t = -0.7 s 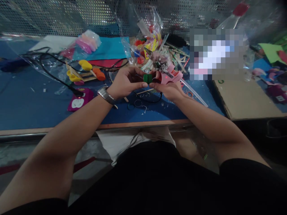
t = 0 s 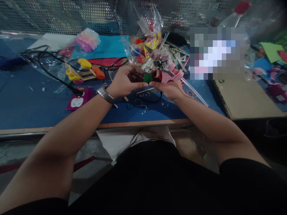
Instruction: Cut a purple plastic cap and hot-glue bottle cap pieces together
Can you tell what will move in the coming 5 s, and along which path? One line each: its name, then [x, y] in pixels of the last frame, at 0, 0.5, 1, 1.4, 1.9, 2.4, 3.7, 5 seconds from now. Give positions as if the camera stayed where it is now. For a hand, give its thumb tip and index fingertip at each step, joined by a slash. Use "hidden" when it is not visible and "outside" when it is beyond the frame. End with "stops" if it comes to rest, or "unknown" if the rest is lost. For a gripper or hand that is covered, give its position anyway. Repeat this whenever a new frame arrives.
left hand: [147, 88]/[142, 75] [148, 89]/[143, 77] [149, 89]/[143, 80] [149, 88]/[144, 76] [147, 81]/[144, 73] [147, 90]/[147, 73] [148, 88]/[147, 75] [146, 85]/[146, 72]

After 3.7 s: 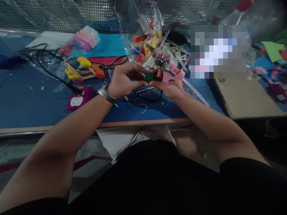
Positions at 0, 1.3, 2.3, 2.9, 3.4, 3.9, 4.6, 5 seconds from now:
left hand: [148, 87]/[147, 73] [146, 84]/[146, 71] [148, 87]/[149, 72] [150, 90]/[153, 72] [149, 87]/[145, 71] [148, 86]/[146, 73] [149, 88]/[148, 79] [148, 93]/[148, 66]

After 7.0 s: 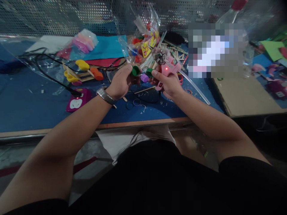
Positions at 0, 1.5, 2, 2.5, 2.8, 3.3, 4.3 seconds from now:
pink hot glue gun: [168, 66] [165, 67] [164, 68] [166, 67] [169, 65] [165, 68] [175, 62]
green bottle cap: [135, 71] [143, 78] [146, 80] [147, 82] [147, 80] [147, 83] [147, 85]
green bottle cap: [149, 72] [146, 74] [148, 77] [148, 76] [147, 74] [148, 78] [151, 79]
left hand: [133, 63]/[139, 73] [143, 72]/[146, 81] [149, 79]/[148, 84] [149, 84]/[148, 81] [148, 84]/[147, 79] [149, 86]/[148, 81] [148, 89]/[149, 85]
right hand: [151, 69]/[156, 72] [146, 74]/[155, 73] [143, 75]/[154, 76] [148, 74]/[157, 75] [149, 70]/[157, 73] [146, 75]/[155, 76] [155, 66]/[163, 66]

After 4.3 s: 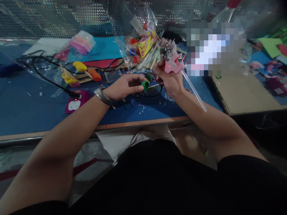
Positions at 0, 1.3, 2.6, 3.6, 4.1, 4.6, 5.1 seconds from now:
pink hot glue gun: [172, 61] [164, 66] [162, 70] [165, 67] [163, 70] [165, 68] [162, 69]
green bottle cap: [145, 85] [145, 81] [143, 84] [144, 82] [144, 83] [141, 78] [143, 83]
green bottle cap: [148, 79] [147, 78] [145, 80] [146, 78] [146, 80] [144, 75] [145, 78]
left hand: [146, 89]/[147, 85] [145, 82]/[145, 82] [145, 81]/[145, 85] [145, 79]/[146, 82] [146, 83]/[146, 84] [139, 73]/[142, 80] [146, 81]/[144, 82]
right hand: [152, 66]/[160, 65] [147, 70]/[154, 76] [143, 77]/[153, 76] [148, 74]/[154, 74] [142, 81]/[151, 77] [147, 75]/[154, 75] [142, 78]/[152, 77]

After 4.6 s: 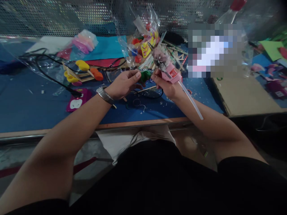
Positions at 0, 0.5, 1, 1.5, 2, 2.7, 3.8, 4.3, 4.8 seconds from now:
pink hot glue gun: [168, 69] [164, 70] [166, 68] [163, 71] [162, 72] [162, 70] hidden hidden [158, 76]
green bottle cap: [143, 78] [145, 83] [147, 80] [147, 83] [146, 79] [145, 79] [145, 84] stops
left hand: [142, 73]/[144, 80] [148, 82]/[146, 82] [149, 84]/[147, 81] [149, 84]/[146, 84] [150, 84]/[145, 84] [148, 81]/[145, 81] [145, 76]/[146, 85] stops
right hand: [150, 75]/[156, 75] [145, 78]/[154, 77] [150, 73]/[156, 76] [146, 80]/[154, 78] [146, 79]/[153, 78] [148, 77]/[155, 76] unknown

